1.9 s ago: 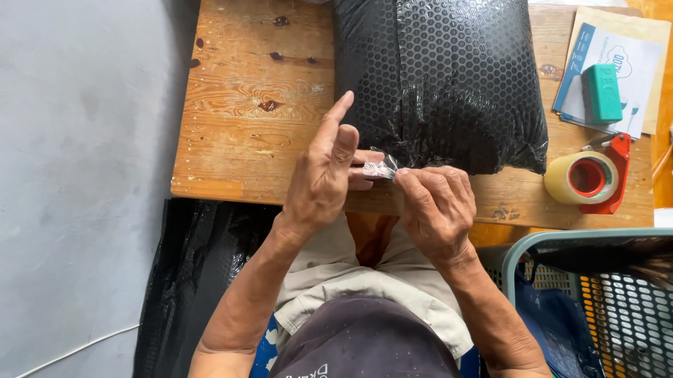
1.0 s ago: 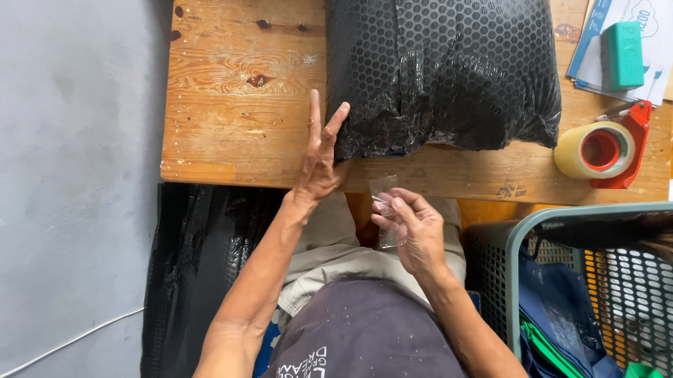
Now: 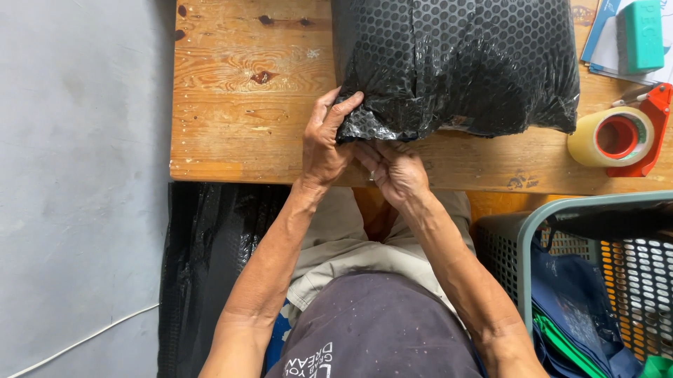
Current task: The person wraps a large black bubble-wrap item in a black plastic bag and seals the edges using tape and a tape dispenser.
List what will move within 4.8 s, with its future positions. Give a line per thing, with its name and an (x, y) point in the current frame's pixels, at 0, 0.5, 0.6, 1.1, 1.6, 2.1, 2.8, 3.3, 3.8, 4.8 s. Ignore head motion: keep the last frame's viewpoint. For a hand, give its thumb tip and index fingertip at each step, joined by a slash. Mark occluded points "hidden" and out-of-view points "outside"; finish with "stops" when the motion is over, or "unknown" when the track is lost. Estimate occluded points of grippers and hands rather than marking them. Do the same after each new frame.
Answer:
black bubble-wrap package: (454, 26) (450, 31) (453, 29) (453, 32) (450, 35) (453, 37) (451, 39) (446, 42) (440, 44) (437, 41)
strip of clear tape: (373, 136) (368, 145) (367, 147) (365, 161) (372, 161) (370, 162) (366, 163) (367, 175) (364, 167) (383, 136)
left hand: (359, 131)/(361, 94) (355, 140)/(348, 97) (357, 145)/(326, 99) (359, 130)/(329, 89) (360, 125)/(354, 107) (371, 144)/(373, 123) (364, 139)/(371, 137) stops
right hand: (375, 140)/(367, 135) (370, 160)/(369, 147) (369, 163)/(369, 150) (374, 173)/(382, 164) (381, 168)/(390, 157) (374, 171)/(367, 170) (362, 172)/(367, 165) (366, 180)/(378, 156) (364, 177)/(360, 167) (369, 171)/(366, 171)

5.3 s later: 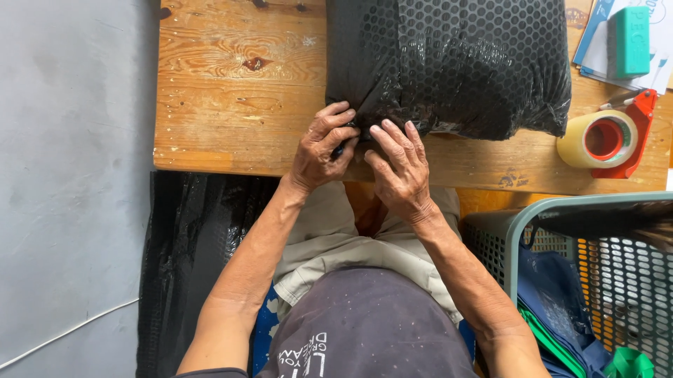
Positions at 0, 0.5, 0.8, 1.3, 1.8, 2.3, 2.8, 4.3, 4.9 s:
left hand: (359, 137)/(361, 132) (370, 134)/(358, 123) (365, 138)/(358, 126) (357, 132)/(361, 127) (372, 150)/(360, 133) (363, 136)/(357, 139) (357, 128)/(351, 138) (334, 110)/(329, 122) (349, 124)/(329, 119)
right hand: (368, 155)/(365, 154) (369, 164)/(367, 163) (372, 171)/(367, 170) (373, 153)/(371, 152) (371, 137)/(373, 136) (368, 105)/(388, 114) (367, 112)/(384, 87) (335, 119)/(373, 73) (364, 135)/(378, 72)

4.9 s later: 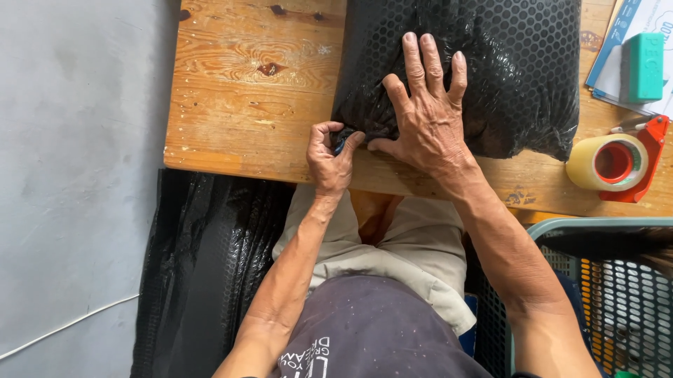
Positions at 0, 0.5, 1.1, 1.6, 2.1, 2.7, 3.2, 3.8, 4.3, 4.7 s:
black bubble-wrap package: (462, 37) (462, 37) (461, 35) (459, 33) (461, 32) (432, 29) (394, 62) (398, 57) (396, 70) (395, 68)
left hand: (361, 134)/(341, 128) (359, 130)/(339, 126) (347, 126)/(322, 122) (361, 119)/(353, 111) (366, 111)/(339, 96) (296, 71)/(276, 84) (208, 0)/outside outside/(184, 12) outside/(240, 30) outside/(240, 13)
right hand: (375, 145)/(393, 84) (387, 126)/(390, 93) (375, 128)/(387, 79) (371, 120)/(387, 56) (368, 120)/(384, 56) (452, 111)/(523, 43) (341, 225)/(352, 170) (467, 4)/outside outside/(553, 17) outside

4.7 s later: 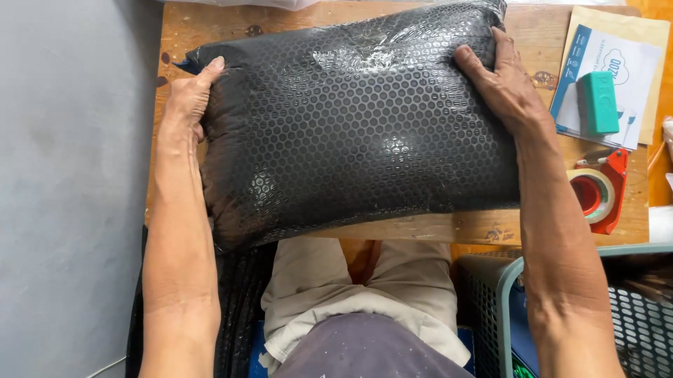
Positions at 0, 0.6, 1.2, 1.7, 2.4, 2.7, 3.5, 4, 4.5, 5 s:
black bubble-wrap package: (361, 128) (353, 126) (363, 126) (368, 124) (365, 130) (364, 131) (363, 132) (365, 130) (376, 128) (374, 135)
left hand: (223, 59)/(210, 87) (198, 55)/(223, 76) (191, 64)/(216, 82) (191, 71)/(190, 114) (200, 64)/(226, 82) (191, 57)/(211, 86) (188, 52)/(228, 69) (211, 45)/(237, 62) (198, 84)/(172, 54) (219, 159)/(207, 147)
right hand: (464, 50)/(497, 26) (465, 62)/(505, 29) (345, 124)/(364, 56) (292, 72)/(336, 21) (303, 83)/(348, 23) (307, 83)/(353, 24) (348, 48)/outside (469, 30)/(519, 16) (507, 63)/(553, 53) (509, 115)/(533, 92)

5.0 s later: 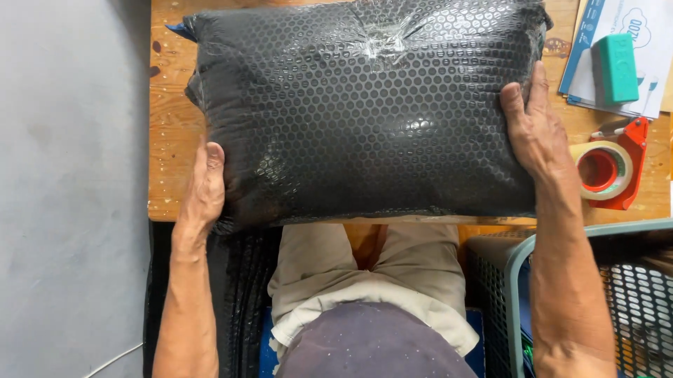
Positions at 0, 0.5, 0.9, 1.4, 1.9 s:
black bubble-wrap package: (370, 116) (363, 112) (365, 117) (364, 112) outside
left hand: (210, 148)/(202, 137) (166, 103)/(180, 98) (162, 74)/(174, 68) (179, 16)/(224, 43) outside
right hand: (514, 86)/(542, 60) (504, 93)/(540, 67) (504, 95)/(537, 69) (502, 90)/(532, 66) outside

